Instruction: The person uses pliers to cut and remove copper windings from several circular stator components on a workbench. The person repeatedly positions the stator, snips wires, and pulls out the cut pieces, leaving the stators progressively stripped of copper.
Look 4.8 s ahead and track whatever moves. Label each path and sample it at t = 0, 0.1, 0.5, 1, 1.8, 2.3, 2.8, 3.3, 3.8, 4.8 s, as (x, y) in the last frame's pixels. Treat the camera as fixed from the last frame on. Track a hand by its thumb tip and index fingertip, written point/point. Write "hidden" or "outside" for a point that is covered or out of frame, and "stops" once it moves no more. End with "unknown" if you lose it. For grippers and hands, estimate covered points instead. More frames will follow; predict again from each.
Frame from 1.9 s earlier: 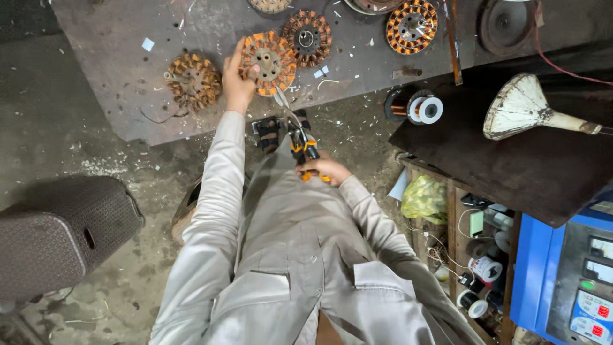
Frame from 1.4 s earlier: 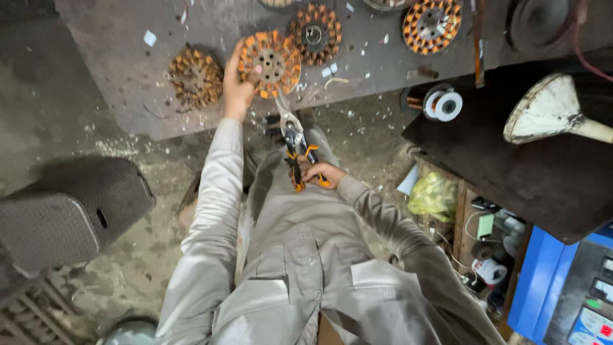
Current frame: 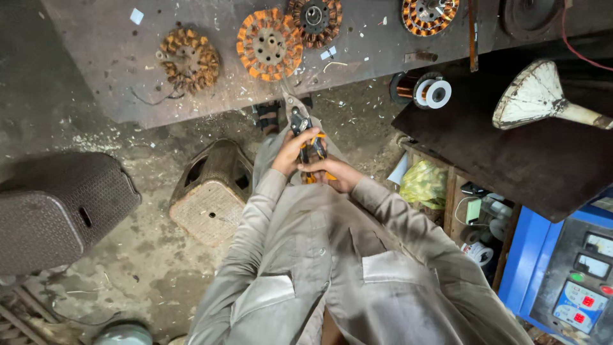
orange and black handled snips: (304, 134) (302, 134) (300, 134) (295, 137) (298, 137) (294, 138) (294, 137) (296, 132) (292, 138) (286, 131)
left hand: (313, 130)/(318, 136) (311, 132)/(320, 137) (313, 134)/(316, 139) (305, 138)/(311, 142) (310, 135)/(310, 139) (303, 140)/(306, 138) (302, 140)/(305, 138) (304, 128)/(306, 132) (294, 140)/(282, 109) (262, 73)/(245, 71)
right hand: (302, 169)/(300, 167) (303, 170)/(299, 167) (301, 172)/(301, 172) (302, 175)/(294, 174) (304, 173)/(303, 175) (302, 177)/(294, 176) (302, 177)/(294, 177) (294, 165)/(296, 166) (296, 175)/(292, 171) (289, 160)/(280, 152)

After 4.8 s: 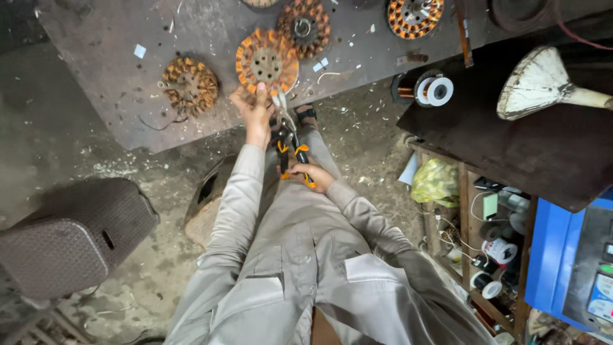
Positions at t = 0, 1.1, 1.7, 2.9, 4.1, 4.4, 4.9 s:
orange and black handled snips: (289, 140) (306, 138) (305, 136) (296, 140) (296, 135) (291, 134) (319, 131)
large stator with orange copper windings: (267, 63) (280, 51) stops
left hand: (260, 87)/(245, 87) (318, 141)/(317, 140) (319, 140)/(318, 136) (310, 144)/(307, 145) (309, 138)/(307, 146) (305, 134)/(303, 137) (278, 104)/(265, 84)
right hand: (294, 168)/(284, 161) (312, 177)/(310, 181) (316, 178)/(313, 178) (299, 178)/(293, 179) (309, 166)/(302, 165) (297, 170)/(298, 175) (317, 164)/(316, 159)

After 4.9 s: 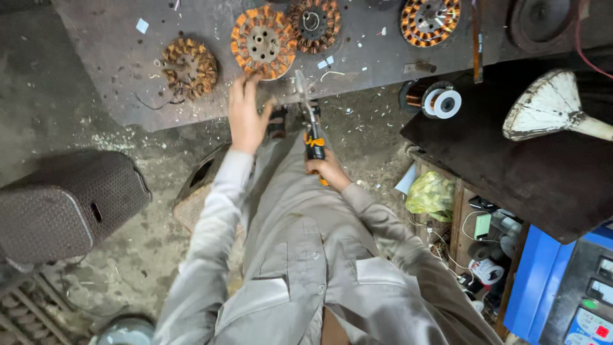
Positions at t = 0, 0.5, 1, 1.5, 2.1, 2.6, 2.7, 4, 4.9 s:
orange and black handled snips: (313, 132) (345, 130) (328, 136) (317, 128) (289, 137) (289, 143) (289, 142) (283, 141) (298, 127)
large stator with orange copper windings: (263, 43) (260, 56) (269, 90) (269, 90) (257, 71) (252, 53) (257, 53) (256, 47) (264, 49)
left hand: (271, 102)/(258, 80) (265, 87)/(265, 81) (338, 154)/(314, 125) (333, 130)/(329, 127) (251, 108)/(238, 88) (252, 83)/(250, 76) (255, 82)/(252, 75) (256, 86)/(253, 76) (268, 83)/(263, 74)
right hand: (308, 166)/(307, 161) (334, 161)/(345, 135) (340, 159)/(338, 144) (325, 159)/(335, 140) (289, 171)/(299, 175) (287, 178)/(296, 184) (286, 176)/(294, 182) (278, 174)/(282, 174) (297, 161)/(303, 158)

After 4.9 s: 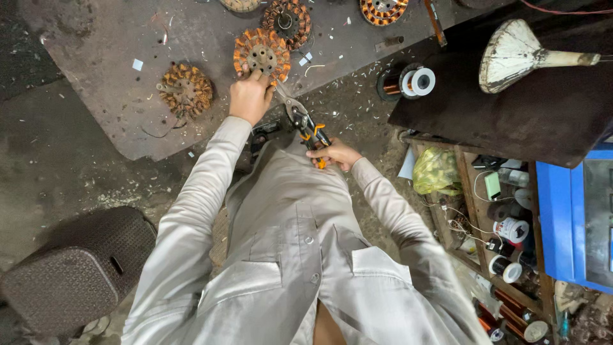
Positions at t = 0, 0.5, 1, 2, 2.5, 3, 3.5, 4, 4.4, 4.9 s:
orange and black handled snips: (304, 124) (306, 126) (299, 136) (304, 135) (285, 138) (304, 140) (297, 128) (301, 126) (296, 138) (296, 132)
right hand: (310, 154)/(314, 152) (316, 158)/(319, 161) (300, 170)/(305, 169) (315, 163)/(312, 163) (278, 172)/(289, 176) (310, 173)/(309, 172) (300, 156)/(302, 158) (304, 156)/(305, 161) (304, 168)/(303, 166) (302, 158)/(300, 161)

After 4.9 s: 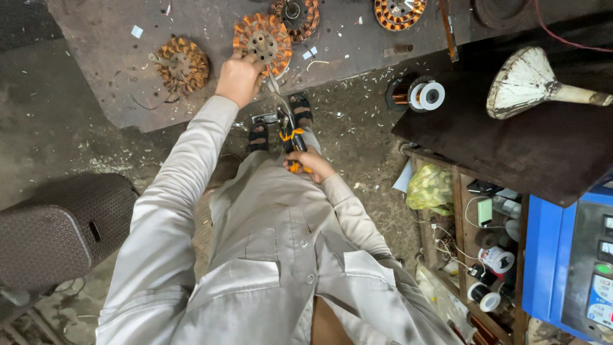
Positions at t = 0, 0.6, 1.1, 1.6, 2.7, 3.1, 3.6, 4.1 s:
right hand: (290, 155)/(287, 157) (280, 154)/(275, 162) (268, 161)/(277, 166) (276, 159)/(282, 165) (277, 157)/(281, 163) (287, 151)/(290, 160) (293, 152)/(292, 158) (295, 153)/(293, 152)

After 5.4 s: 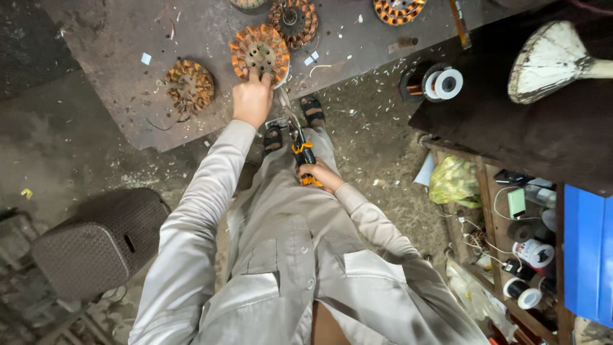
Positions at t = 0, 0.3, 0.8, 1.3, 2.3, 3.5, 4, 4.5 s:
orange and black handled snips: (298, 139) (294, 148) (286, 145) (283, 144) (286, 125) (286, 139) (289, 136) (291, 134)
left hand: (267, 85)/(262, 77) (286, 70)/(279, 74) (245, 93)/(246, 88) (249, 77)/(231, 35) (257, 69)/(246, 41) (296, 142)/(302, 145) (301, 136)/(302, 135) (299, 134)/(305, 137)
right hand: (300, 172)/(298, 172) (296, 177)/(294, 176) (291, 175)/(289, 175) (286, 174)/(283, 174) (287, 150)/(282, 143) (288, 170)/(283, 171) (289, 176)/(291, 177) (293, 170)/(294, 166)

